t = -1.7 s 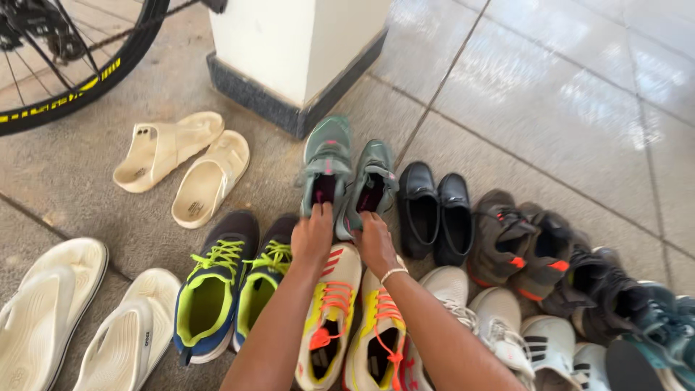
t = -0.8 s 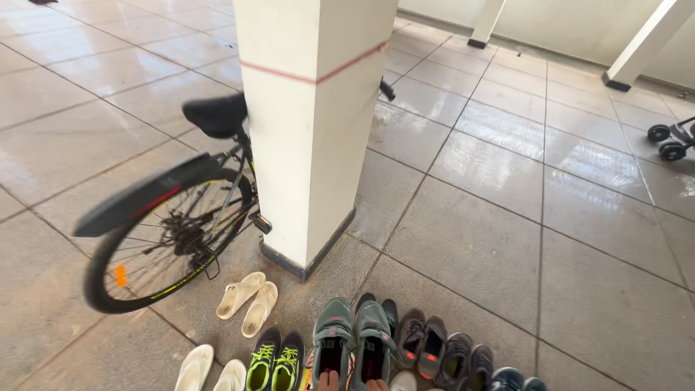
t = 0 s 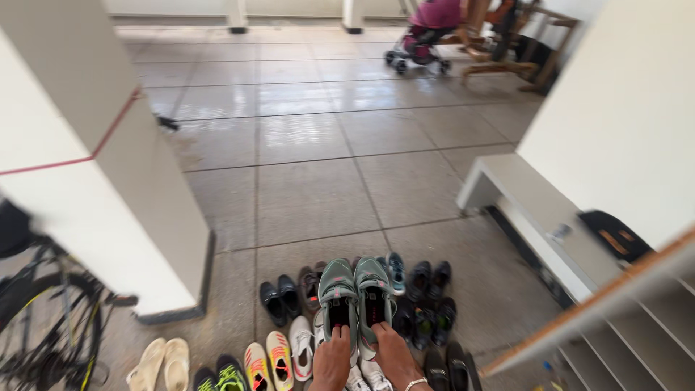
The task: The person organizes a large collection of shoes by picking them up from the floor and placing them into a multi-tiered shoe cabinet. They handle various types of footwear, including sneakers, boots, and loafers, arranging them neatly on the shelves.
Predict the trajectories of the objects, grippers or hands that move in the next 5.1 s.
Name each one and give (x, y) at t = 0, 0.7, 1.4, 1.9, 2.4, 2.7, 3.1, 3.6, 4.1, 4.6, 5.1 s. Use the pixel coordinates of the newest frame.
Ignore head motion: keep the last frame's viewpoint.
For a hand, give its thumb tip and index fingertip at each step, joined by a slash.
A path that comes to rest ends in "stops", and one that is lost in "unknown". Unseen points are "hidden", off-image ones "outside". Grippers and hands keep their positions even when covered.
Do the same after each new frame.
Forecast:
green sneaker (left shoe): (338, 299) (453, 306) (638, 284) outside outside outside outside outside outside outside outside
green sneaker (right shoe): (374, 298) (493, 326) (680, 322) outside outside outside outside outside outside outside outside
left hand: (342, 349)/(342, 336) (433, 352)/(440, 340) (572, 316)/(587, 304) (670, 197)/outside outside outside outside outside outside outside outside
right hand: (374, 346)/(373, 331) (468, 368)/(473, 352) (615, 353)/(635, 339) outside outside outside outside outside outside outside outside

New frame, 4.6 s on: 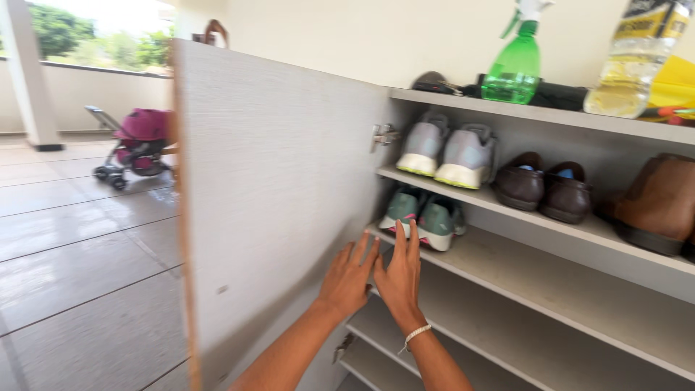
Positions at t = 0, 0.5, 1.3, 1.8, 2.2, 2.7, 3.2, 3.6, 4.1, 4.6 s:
left hand: (366, 288)/(374, 241) (243, 379)/(252, 320) outside outside outside outside outside outside outside outside
right hand: (380, 255)/(400, 219) (266, 337)/(280, 293) outside outside outside outside outside outside outside outside

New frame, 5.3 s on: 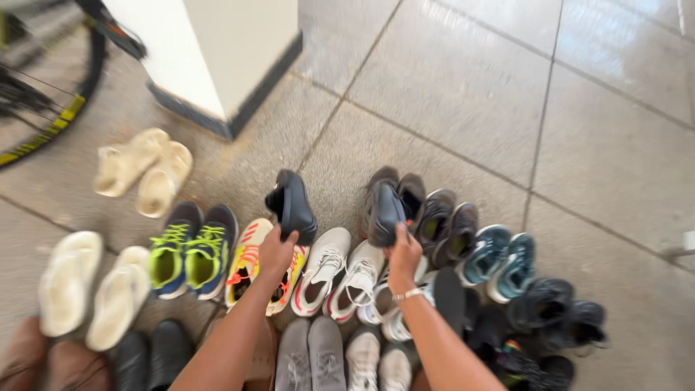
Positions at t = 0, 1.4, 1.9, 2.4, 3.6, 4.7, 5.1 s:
black loafer (left shoe): (292, 207) outside outside outside hidden hidden hidden
black loafer (right shoe): (384, 213) outside hidden hidden hidden hidden hidden
left hand: (296, 233)/(289, 230) outside outside unknown
right hand: (401, 225)/(390, 235) outside unknown

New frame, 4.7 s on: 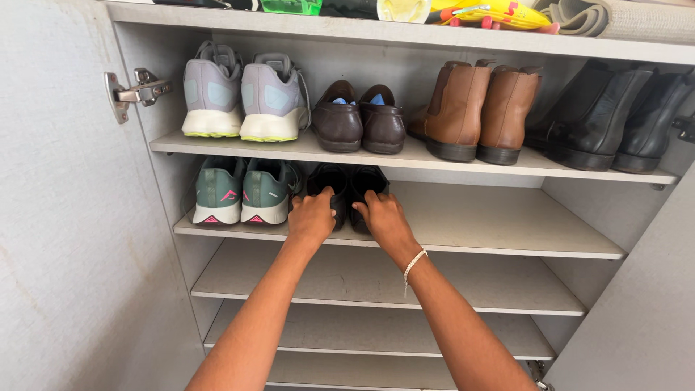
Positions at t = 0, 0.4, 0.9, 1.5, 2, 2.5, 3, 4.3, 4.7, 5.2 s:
left hand: (333, 216)/(331, 196) (336, 214)/(332, 197) (343, 277)/(328, 237) outside outside unknown
right hand: (354, 206)/(369, 204) (358, 209)/(372, 206) (366, 273)/(386, 237) outside outside unknown

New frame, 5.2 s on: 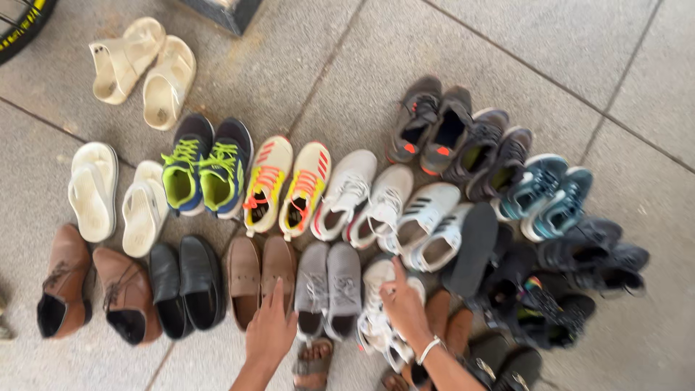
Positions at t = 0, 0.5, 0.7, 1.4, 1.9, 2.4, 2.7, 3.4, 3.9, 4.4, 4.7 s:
left hand: (295, 313)/(277, 277) (268, 238)/(261, 213) (255, 227)/(257, 221) unknown
right hand: (379, 290)/(395, 256) (291, 241)/(305, 219) (293, 232)/(307, 222) unknown

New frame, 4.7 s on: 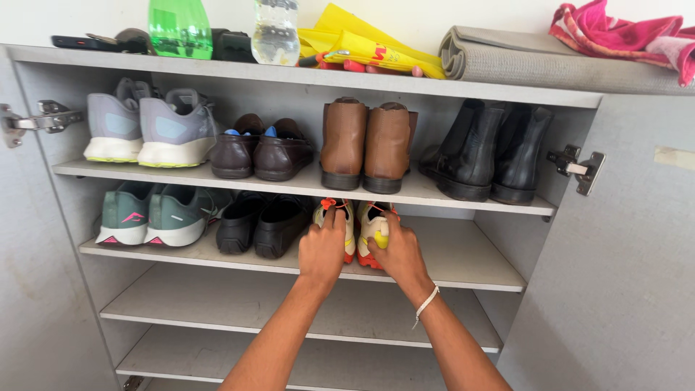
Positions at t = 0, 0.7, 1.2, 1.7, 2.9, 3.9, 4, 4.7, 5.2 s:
cream, yellow and orange sneaker (right shoe): (376, 232) (376, 220) (378, 217) (381, 215) (369, 237) stops
light grey running shoe (left shoe): (117, 125) (117, 125) (117, 125) (117, 125) (117, 106) outside outside (83, 109) (99, 96)
light grey running shoe (right shoe): (176, 129) (176, 129) (176, 129) (176, 129) (156, 114) (42, 177) (39, 180) (122, 119) (140, 103)
left hand: (332, 236)/(335, 219) (339, 262)/(335, 211) (338, 263)/(332, 211) (283, 234)/(275, 211) (121, 122)/(101, 72) outside outside (87, 126)/(66, 81) (104, 111)/(85, 66)
right hand: (371, 240)/(383, 213) (377, 235)/(392, 200) (378, 236)/(393, 203) (351, 230)/(359, 202) (125, 130)/(164, 89) outside/(49, 154) outside/(50, 160) (92, 136)/(130, 93) (109, 114)/(146, 76)

